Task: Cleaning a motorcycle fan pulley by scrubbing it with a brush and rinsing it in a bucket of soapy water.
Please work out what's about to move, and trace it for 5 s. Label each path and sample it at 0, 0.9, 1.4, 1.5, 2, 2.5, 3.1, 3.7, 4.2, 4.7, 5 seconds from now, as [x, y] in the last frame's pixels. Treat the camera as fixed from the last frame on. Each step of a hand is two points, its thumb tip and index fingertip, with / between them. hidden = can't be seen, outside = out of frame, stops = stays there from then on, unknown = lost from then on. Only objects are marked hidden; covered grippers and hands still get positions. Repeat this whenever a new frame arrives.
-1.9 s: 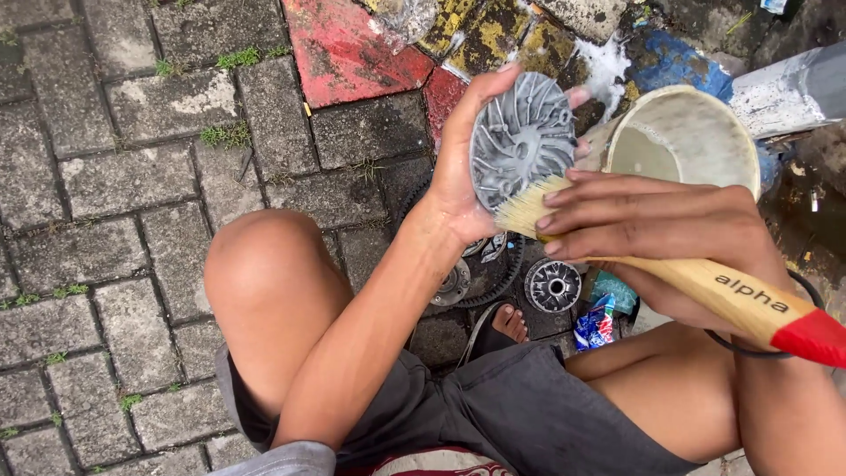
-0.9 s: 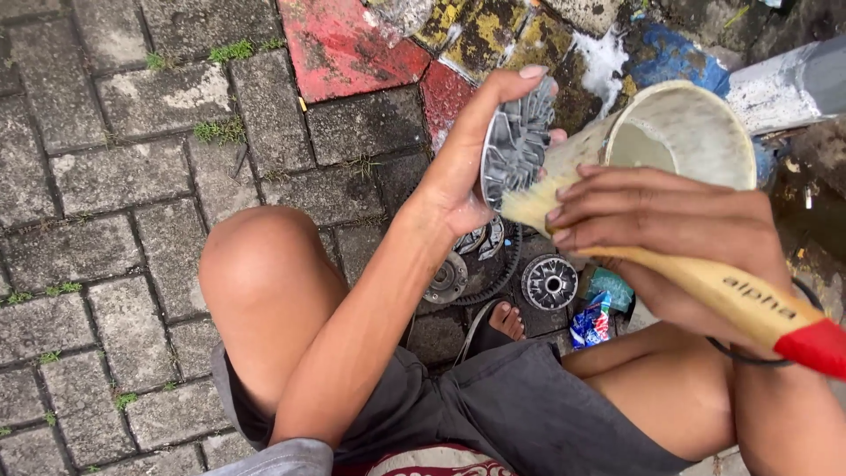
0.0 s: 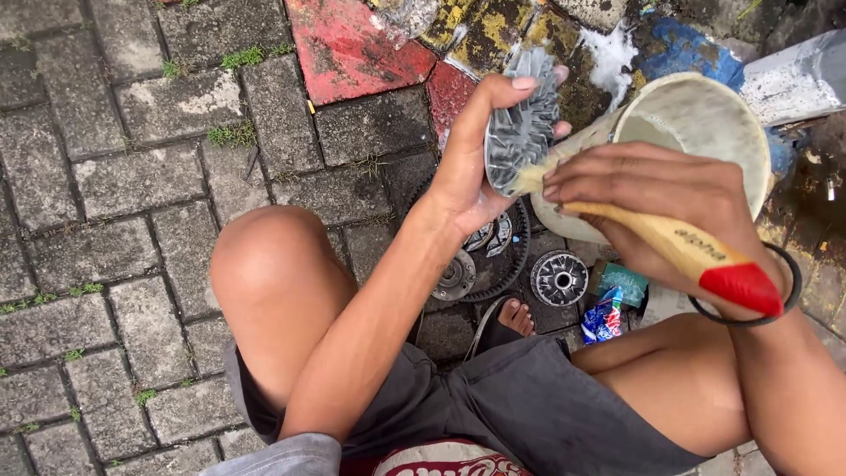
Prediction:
finned metal fan pulley: [521, 122] [526, 127] [524, 131] [529, 130] [520, 138] [517, 136] [462, 85] [470, 104] [534, 72] [499, 66] [524, 105]
wooden paintbrush with red tip: [654, 235] [695, 234] [684, 233] [654, 253] [664, 265] [679, 257] [654, 159] [646, 115] [716, 90] [590, 197] [560, 148]
left hand: [518, 84]/[550, 88] [503, 67]/[564, 92] [502, 75]/[582, 85] [502, 71]/[580, 86] [505, 60]/[577, 74] [507, 62]/[541, 78] [448, 98]/[468, 5] [415, 45]/[477, 52] [473, 49]/[531, 43] [442, 42]/[510, 37] [485, 59]/[520, 55]
right hand: [572, 218]/[555, 212] [592, 206]/[575, 206] [588, 204]/[566, 202] [574, 230]/[546, 223] [577, 244]/[554, 234] [586, 232]/[564, 226] [556, 123]/[574, 85] [545, 123]/[545, 85] [638, 51]/[665, 2] [557, 185]/[516, 183] [522, 131]/[506, 113]

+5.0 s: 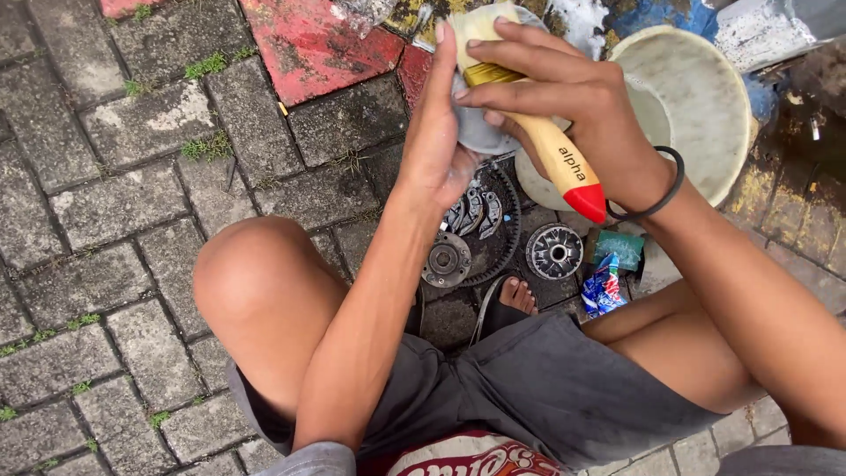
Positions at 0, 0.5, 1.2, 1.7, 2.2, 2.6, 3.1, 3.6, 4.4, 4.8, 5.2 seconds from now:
finned metal fan pulley: [494, 82] [379, 70] [521, 6] [542, 43] [546, 16] [521, 27] [550, 18] [573, 16] [573, 28] [553, 30] [560, 34]
wooden paintbrush with red tip: [535, 122] [474, 131] [481, 154] stops
left hand: [447, 39]/[485, 30] [392, 65]/[339, 58] outside outside/[544, 7] outside outside/[502, 13] outside outside outside outside/[534, 10] [525, 1]/[529, 6]
right hand: [494, 109]/[475, 92] [467, 130]/[466, 124] [626, 95]/[617, 105] [611, 108]/[595, 120] outside [614, 96]/[603, 110] [632, 50]/[616, 57] [654, 6]/[620, 14] outside/[617, 19] [638, 33]/[624, 68] [618, 139]/[610, 151]

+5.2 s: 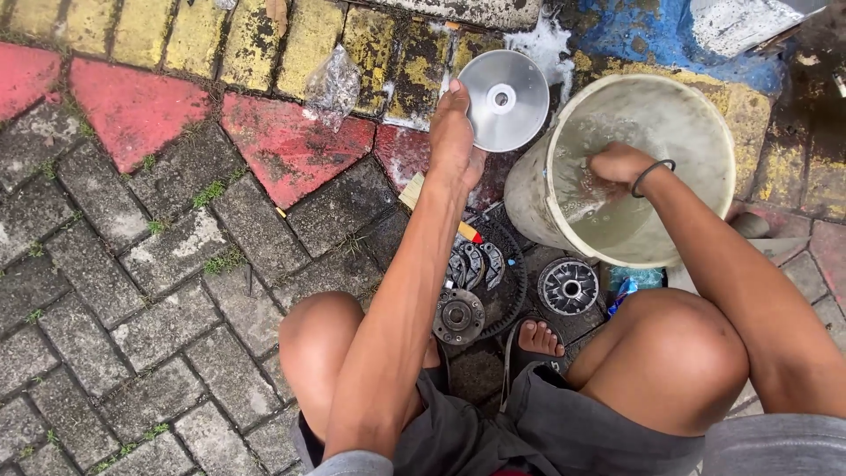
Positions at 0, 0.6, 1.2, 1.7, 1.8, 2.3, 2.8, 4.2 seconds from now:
finned metal fan pulley: [502, 100] [488, 109] [492, 120] [508, 128] [496, 128] [502, 115] [514, 122] [479, 109]
left hand: [457, 85]/[467, 79] [463, 96]/[475, 97] [476, 77]/[538, 103] [490, 81]/[524, 89] [481, 79]/[515, 88] [468, 74]/[526, 67] [491, 79]/[525, 86] [446, 71]/[492, 54]
right hand: [599, 168]/[594, 179] [554, 29]/[538, 65] [587, 178]/[588, 192] [544, 44]/[511, 63] [513, 57]/[491, 73] [586, 167]/[601, 194] [573, 34]/[545, 59] [544, 88]/[525, 112]

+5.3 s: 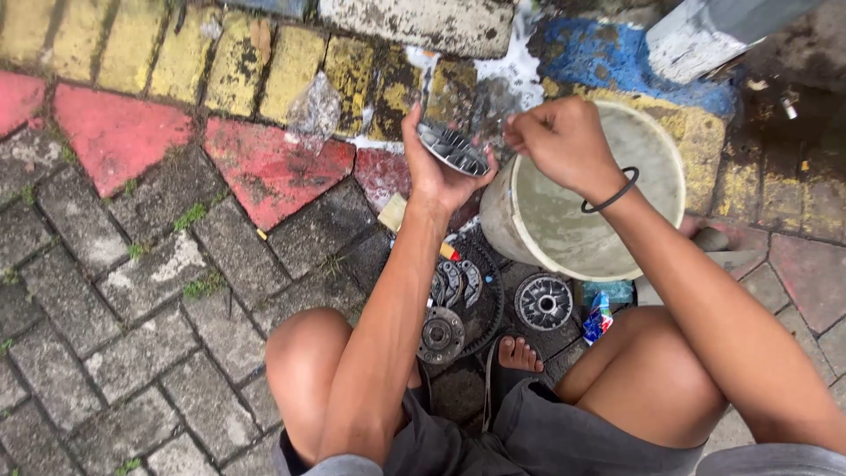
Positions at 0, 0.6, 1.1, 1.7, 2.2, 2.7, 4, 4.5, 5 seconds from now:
finned metal fan pulley: [452, 148] [469, 147] [454, 158] [432, 146] [601, 183] [546, 209] [534, 190] [537, 236] [534, 246]
left hand: [418, 103]/[458, 124] [438, 98]/[470, 132] [423, 114]/[465, 127] [403, 125]/[435, 92] [626, 212]/[619, 160] [573, 229]/[559, 174] [547, 217]/[558, 189] [553, 236]/[542, 231] [548, 247]/[543, 237]
right hand: [510, 120]/[504, 143] [560, 197]/[560, 211] [488, 119]/[476, 138] [531, 91]/[523, 113] [688, 158]/[669, 170] [651, 172]/[646, 182] [646, 172]/[644, 187] [650, 175]/[646, 188] [656, 175]/[649, 186]

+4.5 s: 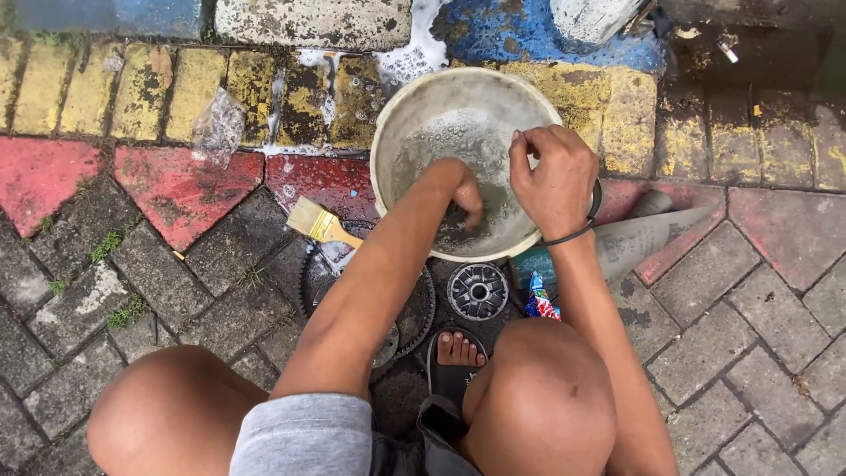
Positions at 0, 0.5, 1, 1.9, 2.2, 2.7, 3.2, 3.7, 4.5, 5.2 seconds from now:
finned metal fan pulley: [456, 222] [472, 234] [454, 240] [459, 226] [459, 222] [459, 205] [459, 185] [469, 196] [472, 198] [466, 203]
left hand: [470, 220]/[464, 217] [482, 233]/[483, 224] [455, 229]/[457, 223] [454, 209]/[444, 205] [463, 211]/[454, 195] [453, 204]/[450, 195] [444, 147]/[444, 148] [457, 152]/[450, 116] [415, 151]/[427, 132] [414, 150]/[430, 146]
right hand: [521, 135]/[522, 151] [525, 134]/[522, 148] [525, 136]/[523, 150] [530, 135]/[525, 152] [525, 132]/[521, 149] [516, 140]/[524, 160] [429, 219]/[437, 125] [415, 212]/[421, 192] [464, 243]/[467, 228] [452, 208]/[456, 199]

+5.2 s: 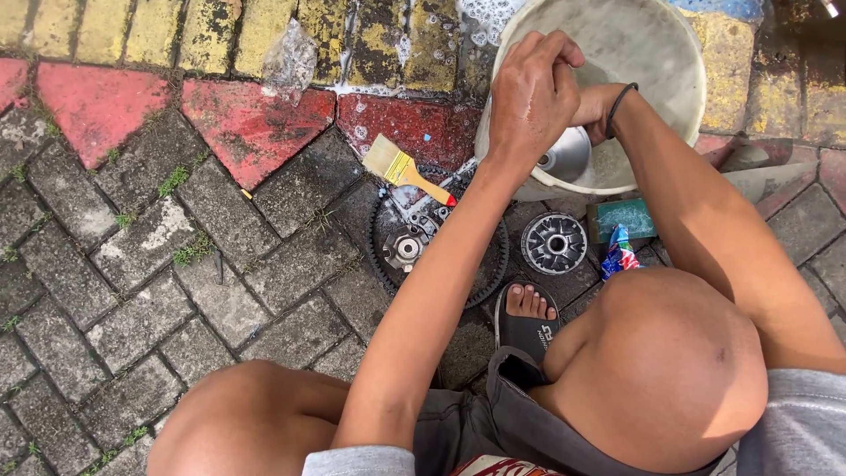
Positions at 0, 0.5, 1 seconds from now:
finned metal fan pulley: [560, 152] [578, 117] [604, 64]
left hand: [556, 69]/[577, 63] [552, 64]/[576, 58] [538, 24]/outside
right hand: [545, 156]/[548, 148] [541, 131]/[546, 126] [613, 96]/[604, 68]

